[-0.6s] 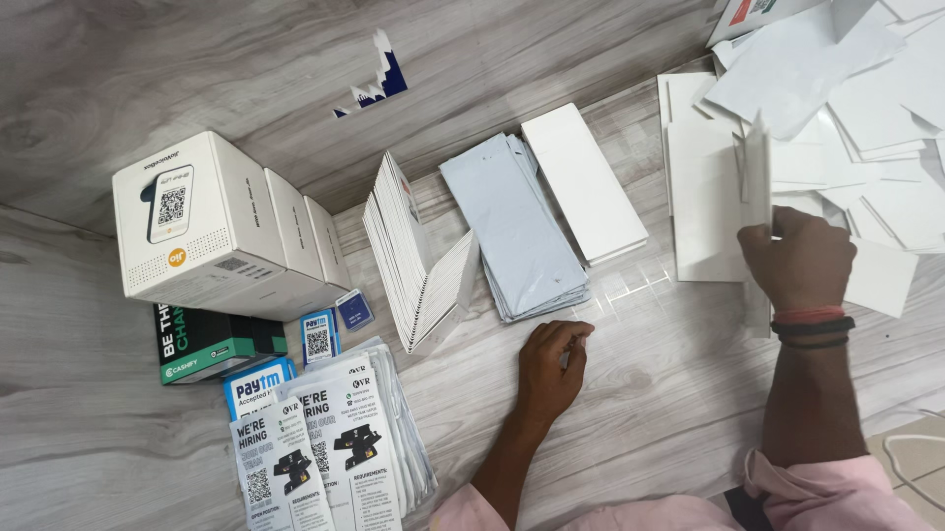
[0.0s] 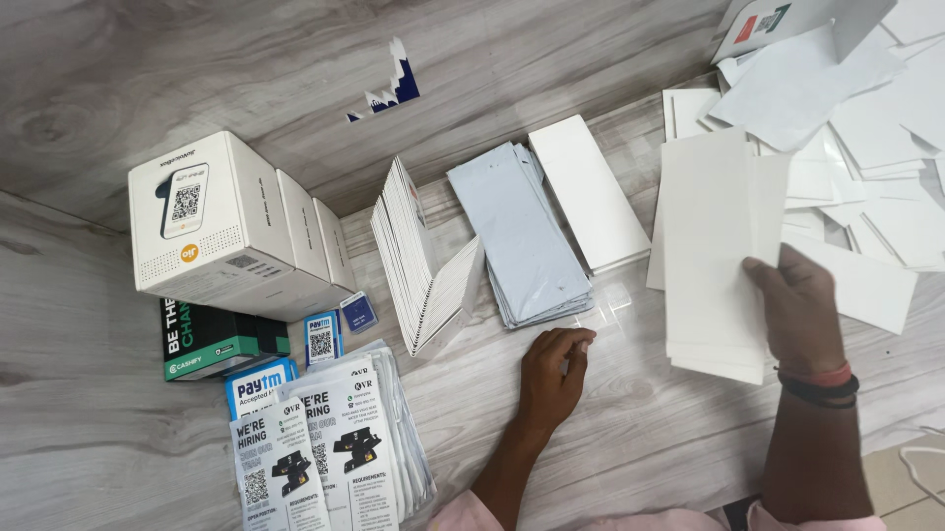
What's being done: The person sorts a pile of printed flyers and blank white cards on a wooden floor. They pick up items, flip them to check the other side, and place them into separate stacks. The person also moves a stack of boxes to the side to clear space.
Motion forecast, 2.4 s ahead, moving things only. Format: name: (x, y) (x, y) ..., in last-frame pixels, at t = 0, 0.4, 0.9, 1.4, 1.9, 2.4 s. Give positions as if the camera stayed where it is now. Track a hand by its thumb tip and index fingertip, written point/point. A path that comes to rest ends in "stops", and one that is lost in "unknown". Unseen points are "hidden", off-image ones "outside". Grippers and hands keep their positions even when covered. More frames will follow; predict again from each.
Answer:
bunch of blank white cards: (719, 254) (610, 261) (583, 309) (590, 339) (604, 333) (585, 290)
left hand: (583, 341)/(590, 332) (568, 338)/(557, 303) (544, 338)/(541, 320) (544, 344)/(546, 319) (541, 340)/(554, 316) (532, 345)/(544, 315)
right hand: (750, 259)/(739, 240) (638, 289)/(634, 261) (605, 339)/(598, 304) (602, 341)/(594, 321) (604, 319)/(588, 305) (598, 320)/(590, 302)

